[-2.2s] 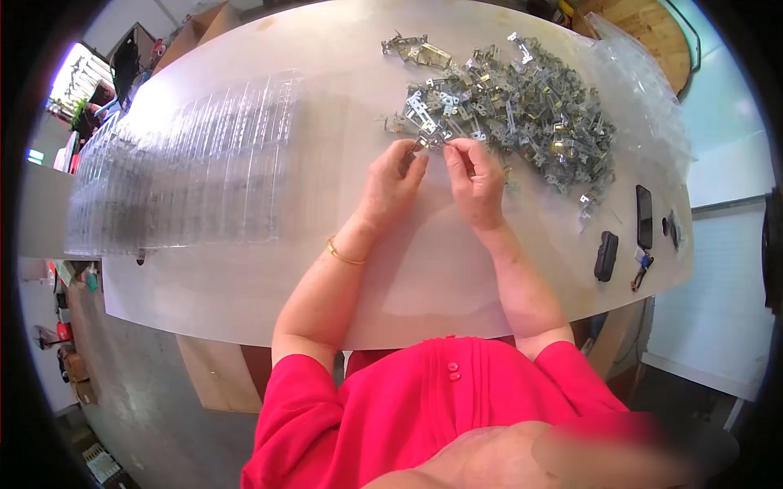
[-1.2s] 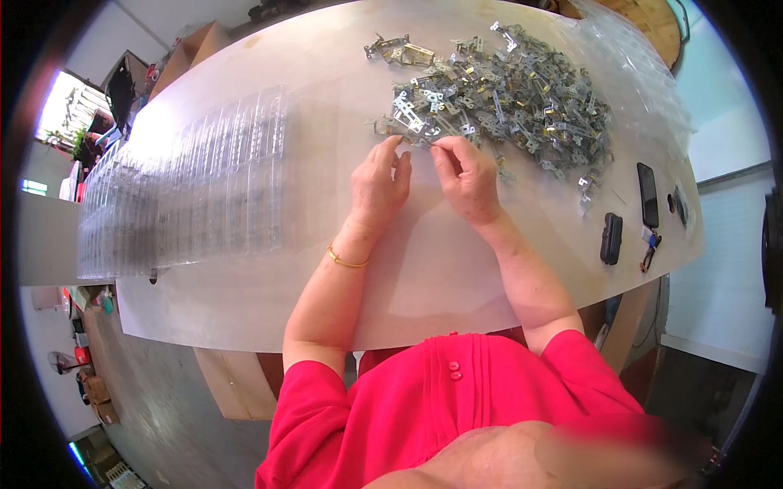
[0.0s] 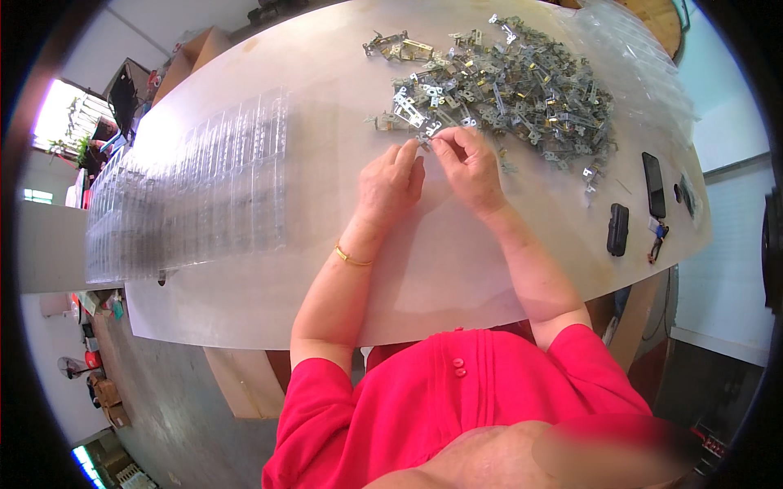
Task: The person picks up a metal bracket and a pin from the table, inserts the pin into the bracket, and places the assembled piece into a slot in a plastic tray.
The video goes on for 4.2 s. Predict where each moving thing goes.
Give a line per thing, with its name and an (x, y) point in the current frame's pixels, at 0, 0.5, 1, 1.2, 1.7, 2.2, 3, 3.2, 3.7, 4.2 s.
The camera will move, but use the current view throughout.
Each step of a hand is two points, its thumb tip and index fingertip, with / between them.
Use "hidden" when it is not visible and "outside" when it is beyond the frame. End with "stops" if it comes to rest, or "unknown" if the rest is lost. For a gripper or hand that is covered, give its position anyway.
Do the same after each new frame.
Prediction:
thin metal pin: (428, 139) (434, 129) (426, 136) (427, 136) (430, 138) (453, 123) (444, 128) (430, 134) (411, 150) (413, 150)
silver metal bracket: (422, 142) (410, 133) (414, 135) (415, 136) (426, 141) (448, 154) (421, 135) (405, 139) (403, 147) (405, 149)
left hand: (415, 159)/(416, 144) (401, 145)/(403, 139) (406, 148)/(404, 140) (408, 151)/(402, 138) (416, 160)/(415, 142) (427, 168)/(427, 158) (410, 149)/(415, 122) (396, 140)/(408, 125) (400, 147)/(407, 159) (399, 151)/(395, 160)
right hand: (436, 143)/(437, 139) (442, 134)/(442, 135) (434, 142)/(435, 141) (435, 141)/(438, 141) (444, 138)/(431, 141) (456, 127)/(451, 131) (459, 126)/(451, 126) (441, 134)/(437, 135) (419, 157)/(420, 153) (420, 156)/(424, 146)

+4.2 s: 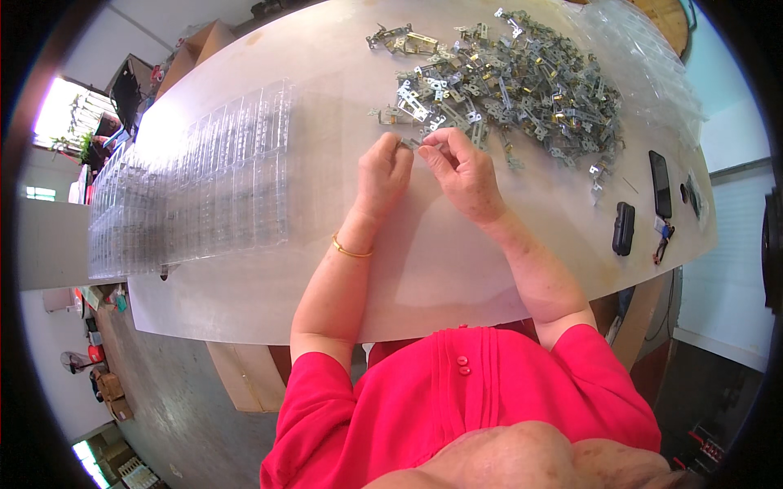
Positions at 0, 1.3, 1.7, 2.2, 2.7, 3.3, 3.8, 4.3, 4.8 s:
thin metal pin: (417, 144) (421, 137) (422, 140) (422, 141) (425, 135) (450, 116) (432, 125) (424, 146) (424, 142)
silver metal bracket: (409, 143) (407, 140) (407, 147) (426, 153) (422, 150) (438, 138) (416, 132) (419, 136) (415, 130)
left hand: (403, 146)/(399, 154) (400, 144)/(412, 153) (403, 149)/(409, 154) (419, 159)/(414, 163) (412, 153)/(408, 157) (418, 152)/(433, 151) (416, 146)/(414, 124) (423, 153)/(413, 124) (417, 148)/(410, 126)
right hand: (424, 151)/(429, 141) (429, 146)/(431, 142) (431, 147)/(433, 142) (432, 144)/(428, 145) (429, 142)/(428, 142) (458, 126)/(457, 124) (445, 135)/(444, 130) (437, 149)/(433, 143) (435, 146)/(436, 143)

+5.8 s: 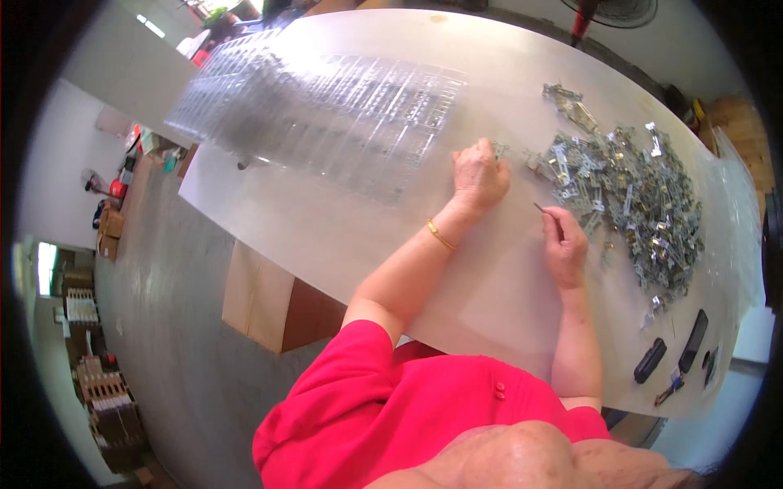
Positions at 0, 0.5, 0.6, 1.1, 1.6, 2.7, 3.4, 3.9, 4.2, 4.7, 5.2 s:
silver metal bracket: (499, 150) (515, 150) (503, 124) (296, 71) (305, 72) hidden hidden hidden hidden hidden hidden
metal bracket with brass clip: hidden hidden hidden hidden hidden hidden hidden (556, 155) (567, 140) (544, 177) (539, 162)
left hand: (502, 163)/(491, 153) (505, 154)/(497, 150) (492, 135)/(485, 130) (294, 76)/(291, 80) (304, 76)/(299, 78) (466, 101)/(468, 96) (540, 174)/(547, 170) (548, 168)/(553, 168) (563, 149)/(562, 144) (548, 164)/(540, 163) (542, 154)/(533, 147)

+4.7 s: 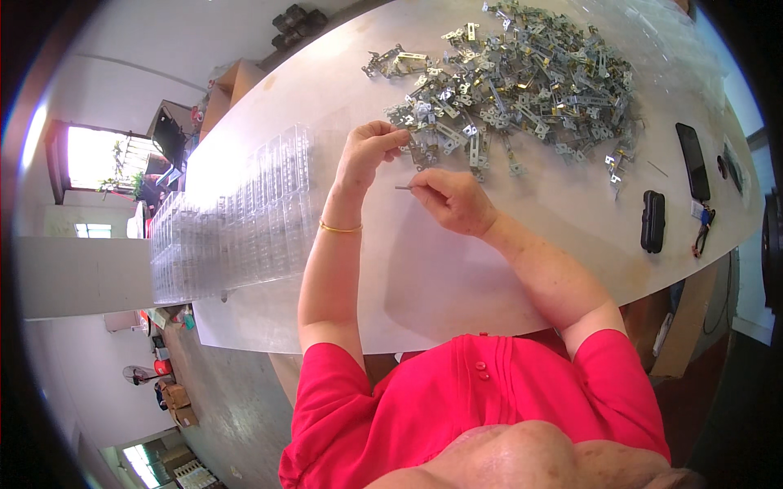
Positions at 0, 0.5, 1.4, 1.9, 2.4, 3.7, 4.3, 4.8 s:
thin metal pin: (404, 187) (400, 187) (417, 163) (417, 166) (414, 169) (418, 167) stops
metal bracket with brass clip: (412, 145) (402, 137) (410, 167) (407, 169) (404, 170) (394, 157) stops
left hand: (405, 134)/(402, 137) (395, 129)/(388, 129) (392, 162)/(398, 158) (397, 168)/(403, 163) (395, 169)/(399, 157) (387, 158)/(389, 152) stops
right hand: (419, 191)/(419, 188) (416, 191)/(417, 188) (423, 168)/(425, 169) (424, 173)/(431, 170) (424, 174)/(432, 170) (426, 175)/(432, 167) stops

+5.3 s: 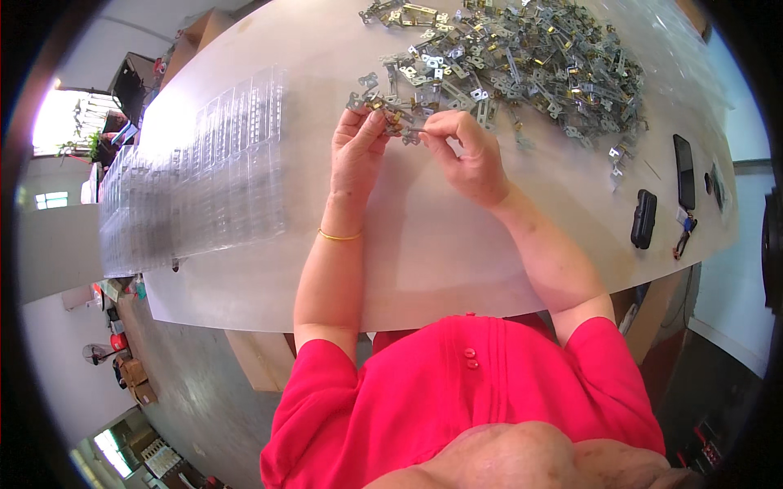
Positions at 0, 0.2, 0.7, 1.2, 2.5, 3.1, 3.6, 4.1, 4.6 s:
thin metal pin: (417, 130) (415, 135) (427, 112) (427, 108) (438, 109) (456, 90) (443, 99) (399, 97) (392, 93)
metal bracket with brass clip: (384, 112) (384, 114) (405, 105) (398, 112) (399, 108) (390, 114) (390, 125) (385, 105) (382, 103)
left hand: (374, 114)/(374, 107) (371, 115)/(373, 107) (394, 118)/(385, 106) (412, 125)/(408, 116) (410, 127)/(412, 124) (391, 117)/(377, 113) (383, 113)/(387, 115) (374, 109)/(375, 112) (374, 105)/(374, 110)
right hand: (424, 135)/(435, 129) (424, 137)/(433, 133) (436, 122)/(445, 113) (436, 121)/(443, 116) (443, 115)/(450, 114) (461, 101)/(468, 103) (447, 110)/(449, 115) (407, 102)/(412, 104) (401, 97)/(407, 98)

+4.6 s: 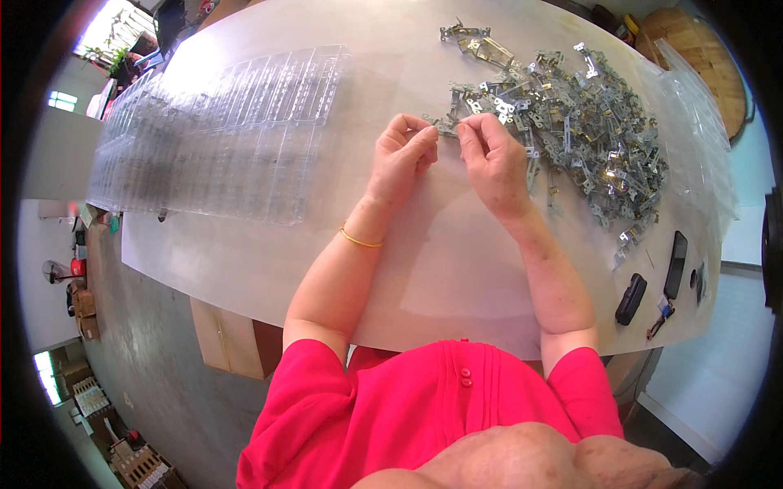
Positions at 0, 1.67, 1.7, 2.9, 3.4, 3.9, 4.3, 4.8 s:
thin metal pin: (454, 121) (461, 127) (463, 126) (462, 133) (482, 114) (475, 118) (454, 130) (451, 135)
left hand: (430, 126)/(427, 130) (433, 132)/(431, 135) (436, 135)/(434, 138) (441, 141)/(441, 146) (423, 125)/(454, 120) (412, 116)/(438, 111) (427, 125)/(443, 141) (432, 126)/(442, 143)
right hand: (461, 129)/(466, 131) (473, 134)/(477, 133) (474, 134)/(477, 133) (481, 141)/(483, 138) (494, 117)/(491, 121) (478, 126)/(477, 132) (464, 138)/(467, 139) (464, 138)/(470, 140)

